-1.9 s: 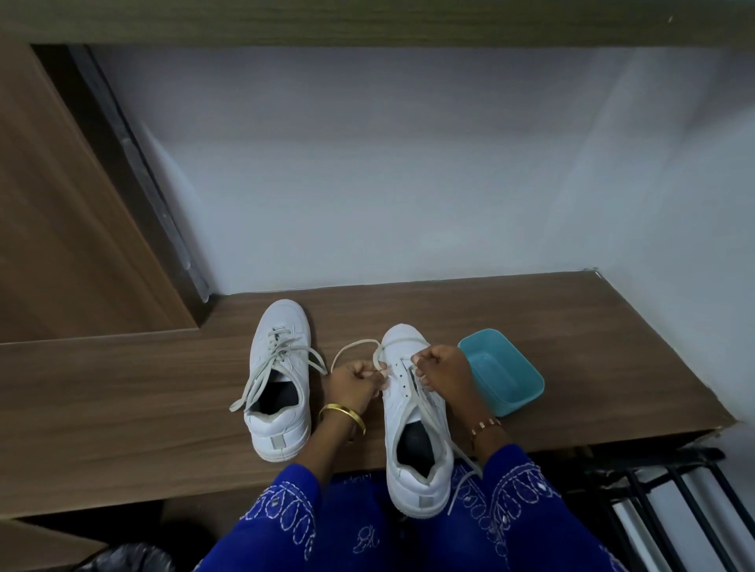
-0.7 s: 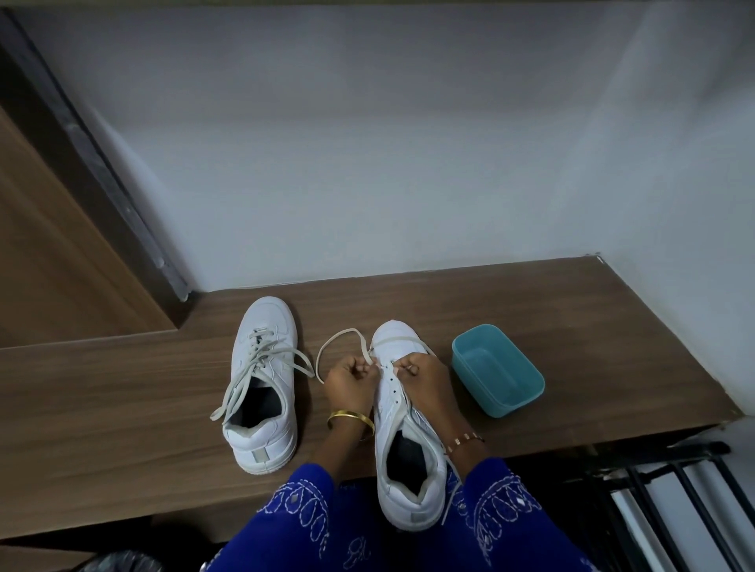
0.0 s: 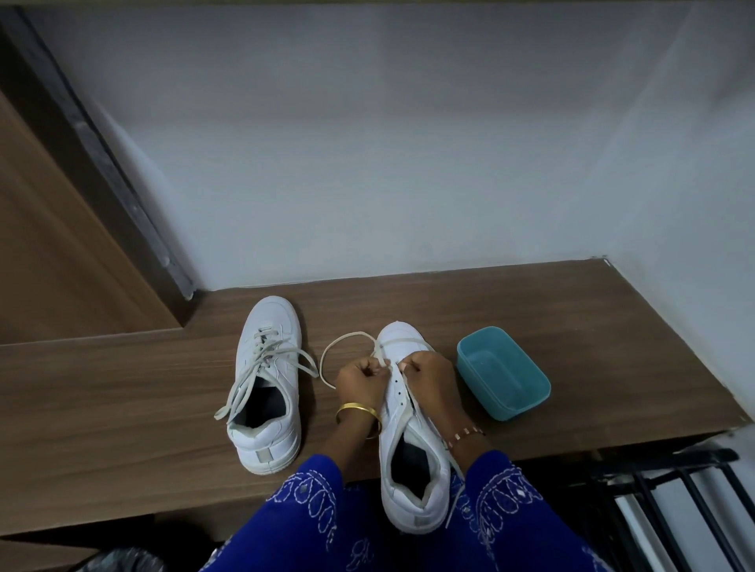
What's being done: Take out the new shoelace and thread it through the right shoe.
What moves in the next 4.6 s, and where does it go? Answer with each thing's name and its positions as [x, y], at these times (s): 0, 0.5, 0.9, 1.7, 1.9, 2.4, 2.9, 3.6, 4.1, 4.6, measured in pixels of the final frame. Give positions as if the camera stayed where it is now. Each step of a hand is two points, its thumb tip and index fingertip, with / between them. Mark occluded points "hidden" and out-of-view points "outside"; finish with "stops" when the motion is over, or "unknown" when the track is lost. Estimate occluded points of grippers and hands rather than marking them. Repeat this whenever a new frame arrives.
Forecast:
off-white shoelace: [366, 337] [361, 338] [363, 336] [395, 367] [404, 352] [388, 326] [396, 328] [398, 414] [370, 397] [361, 406]
left hand: [386, 370]/[384, 376] [380, 363]/[384, 375] [384, 366]/[381, 369] [402, 399]/[392, 369] [402, 395]/[394, 370] [390, 355]/[404, 366] [357, 264]/[378, 281] [385, 383]/[378, 392] [359, 337]/[374, 345] [353, 364]/[353, 372]
right hand: [404, 360]/[406, 366] [401, 368]/[396, 370] [400, 365]/[398, 369] [412, 330]/[417, 338] [437, 292]/[432, 304] [426, 328]/[417, 345] [432, 392]/[433, 410] [425, 397]/[428, 399] [416, 403]/[421, 415] [421, 403]/[425, 410]

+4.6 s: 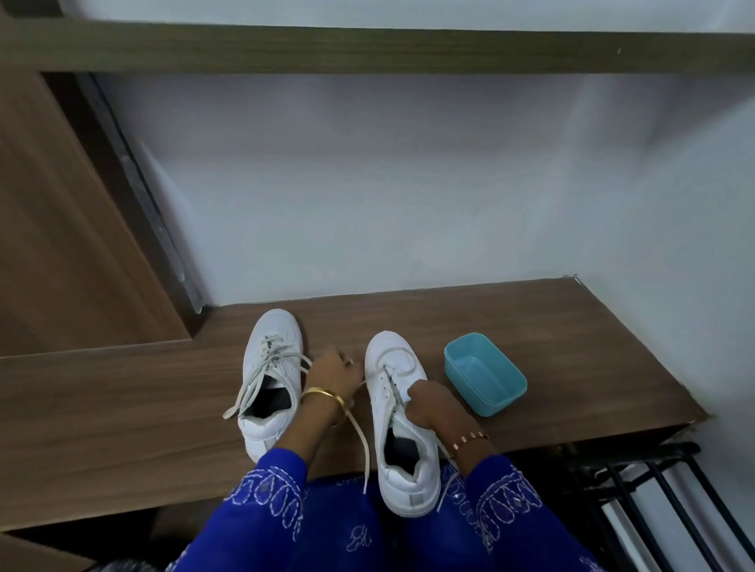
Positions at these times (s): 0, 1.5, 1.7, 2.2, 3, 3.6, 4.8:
off-white shoelace: [359, 399] [391, 380] [393, 380] [416, 383] [407, 384] [407, 377] [427, 307]
left hand: [352, 362]/[351, 369] [383, 378]/[384, 390] [380, 386]/[376, 402] [383, 406]/[375, 423] [385, 408]/[375, 381] [368, 401]/[376, 361] [433, 383]/[451, 364]
right hand: [412, 397]/[416, 404] [415, 402]/[419, 412] [430, 395]/[423, 400] [437, 393]/[429, 392] [409, 400]/[421, 400] [429, 398]/[429, 395] [422, 258]/[406, 251]

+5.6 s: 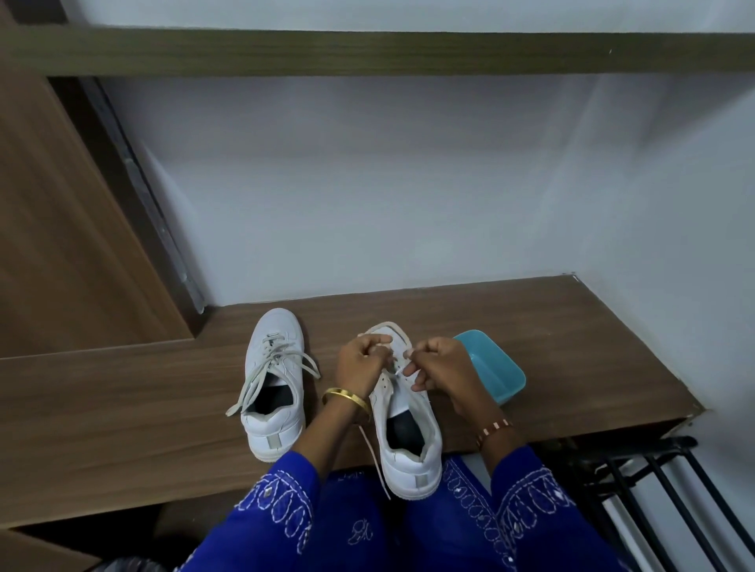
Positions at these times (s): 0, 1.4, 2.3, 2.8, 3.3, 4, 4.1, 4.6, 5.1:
off-white shoelace: [395, 342] [400, 356] [404, 359] [386, 360] stops
left hand: [383, 348]/[392, 347] [391, 380]/[389, 383] [372, 393]/[379, 384] [370, 390]/[376, 373] [365, 387]/[375, 367] [374, 391]/[382, 388] [377, 391]/[384, 390] [384, 393]/[386, 383] [371, 369]/[375, 370]
right hand: [409, 354]/[407, 359] [409, 376]/[413, 382] [408, 378]/[411, 383] [391, 372]/[396, 384] [395, 366]/[400, 380] [389, 375]/[393, 382] [391, 376]/[394, 382] [390, 377]/[388, 380] [393, 382]/[390, 380]

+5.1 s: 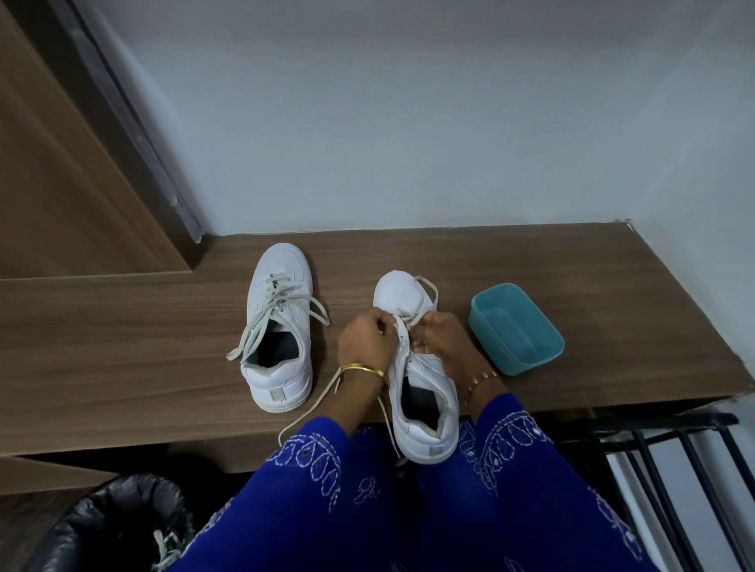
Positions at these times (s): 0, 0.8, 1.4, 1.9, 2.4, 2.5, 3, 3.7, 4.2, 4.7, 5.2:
off-white shoelace: [407, 316] [361, 343] [367, 323] [359, 345] [382, 336] [375, 334] [360, 335] [393, 323] [388, 306] [395, 282] [396, 286]
left hand: [388, 322]/[393, 324] [317, 307]/[325, 316] [324, 294]/[335, 300] [342, 316]/[324, 339] [374, 330]/[371, 339] [364, 333]/[361, 344] [422, 353]/[402, 334] [386, 311]/[375, 343] [375, 258]/[387, 273] [402, 196]/[423, 212] [334, 224]/[348, 228]
right hand: [412, 337]/[409, 336] [412, 347]/[423, 361] [413, 346]/[420, 343] [418, 344]/[426, 355] [406, 361]/[420, 343] [402, 370]/[419, 345] [435, 348]/[438, 363] [452, 357]/[463, 372] [447, 354]/[454, 370] [416, 258]/[418, 214] [462, 229]/[459, 247]

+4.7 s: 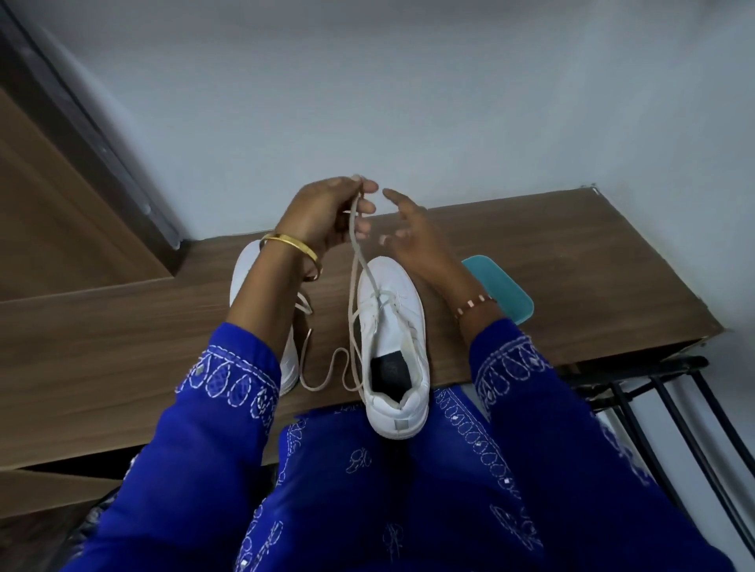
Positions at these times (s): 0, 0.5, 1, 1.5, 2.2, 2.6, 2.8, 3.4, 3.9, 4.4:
off-white shoelace: [359, 259] [360, 264] [352, 306] [353, 267] [375, 290] [385, 293] [384, 298] [390, 300] [384, 297] [379, 297]
left hand: [355, 176]/[376, 189] [295, 210]/[307, 212] [360, 249]/[369, 249] [281, 251]/[285, 245] [346, 285]/[353, 255] [375, 297]/[393, 294] [379, 292]/[382, 298] [387, 296]/[389, 301] [385, 301]/[392, 320] [384, 301]/[390, 316]
right hand: [379, 237]/[378, 194] [417, 203]/[416, 220] [365, 224]/[368, 251] [430, 264]/[420, 271] [425, 273]/[406, 275] [402, 279]/[403, 284] [404, 300]/[407, 299] [409, 323]/[407, 322] stops

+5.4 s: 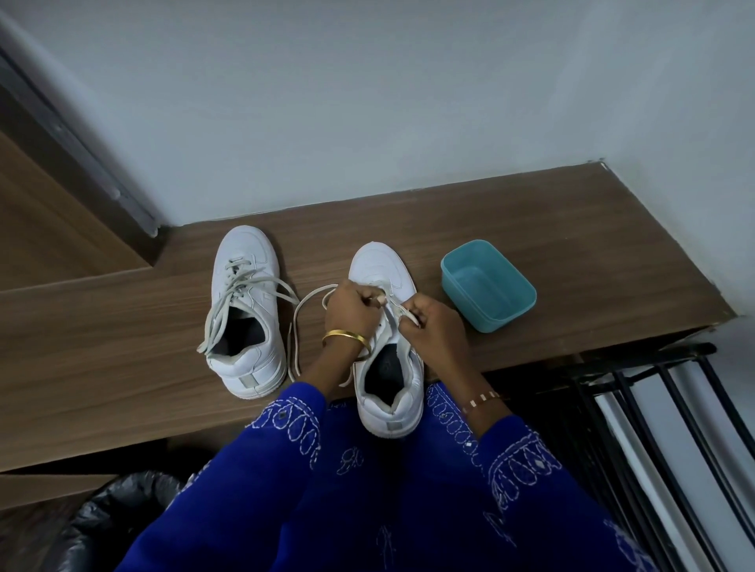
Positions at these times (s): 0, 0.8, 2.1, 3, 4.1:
off-white shoelace: [382, 300] [374, 290] [371, 293] [394, 292] [368, 295]
left hand: [371, 300]/[381, 300] [373, 309]/[372, 299] [361, 335]/[363, 318] [361, 334]/[362, 312] [349, 326]/[353, 341]
right hand: [404, 318]/[402, 319] [417, 276]/[408, 282] [397, 294]/[395, 287] [453, 273]/[444, 284] [386, 307]/[376, 304]

